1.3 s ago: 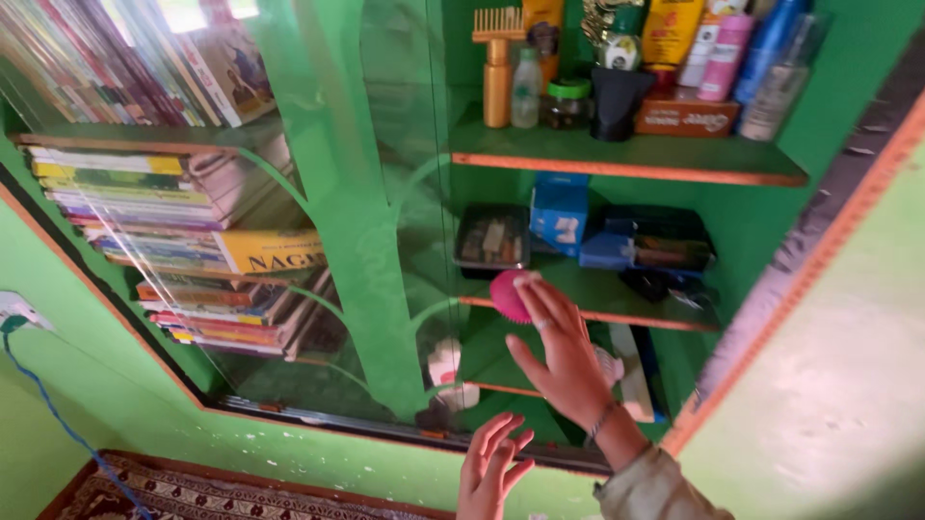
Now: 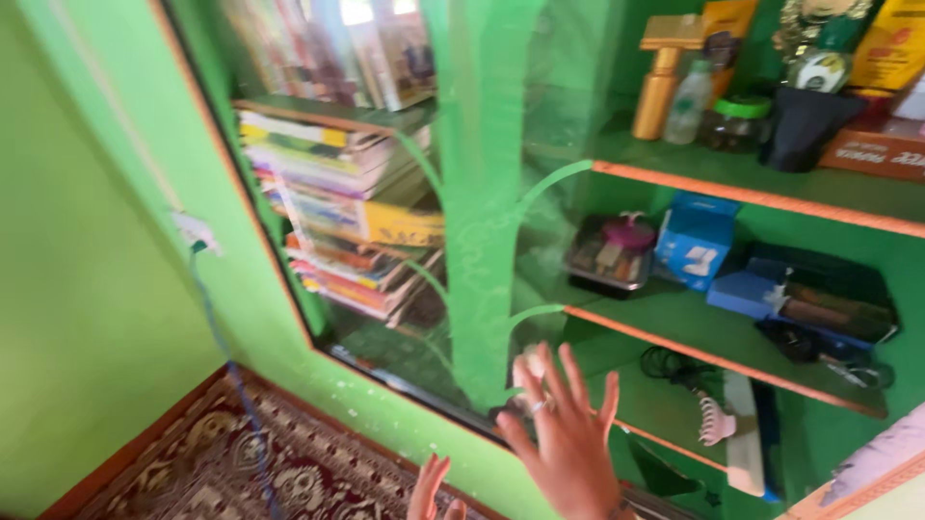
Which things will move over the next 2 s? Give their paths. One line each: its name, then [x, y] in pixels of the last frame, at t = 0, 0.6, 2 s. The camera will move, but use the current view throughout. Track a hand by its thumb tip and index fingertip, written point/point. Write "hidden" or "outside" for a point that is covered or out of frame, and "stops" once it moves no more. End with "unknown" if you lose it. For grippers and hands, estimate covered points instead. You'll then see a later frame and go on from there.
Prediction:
left hand: [463, 491]/[446, 452] outside unknown
right hand: [502, 418]/[522, 361] outside unknown

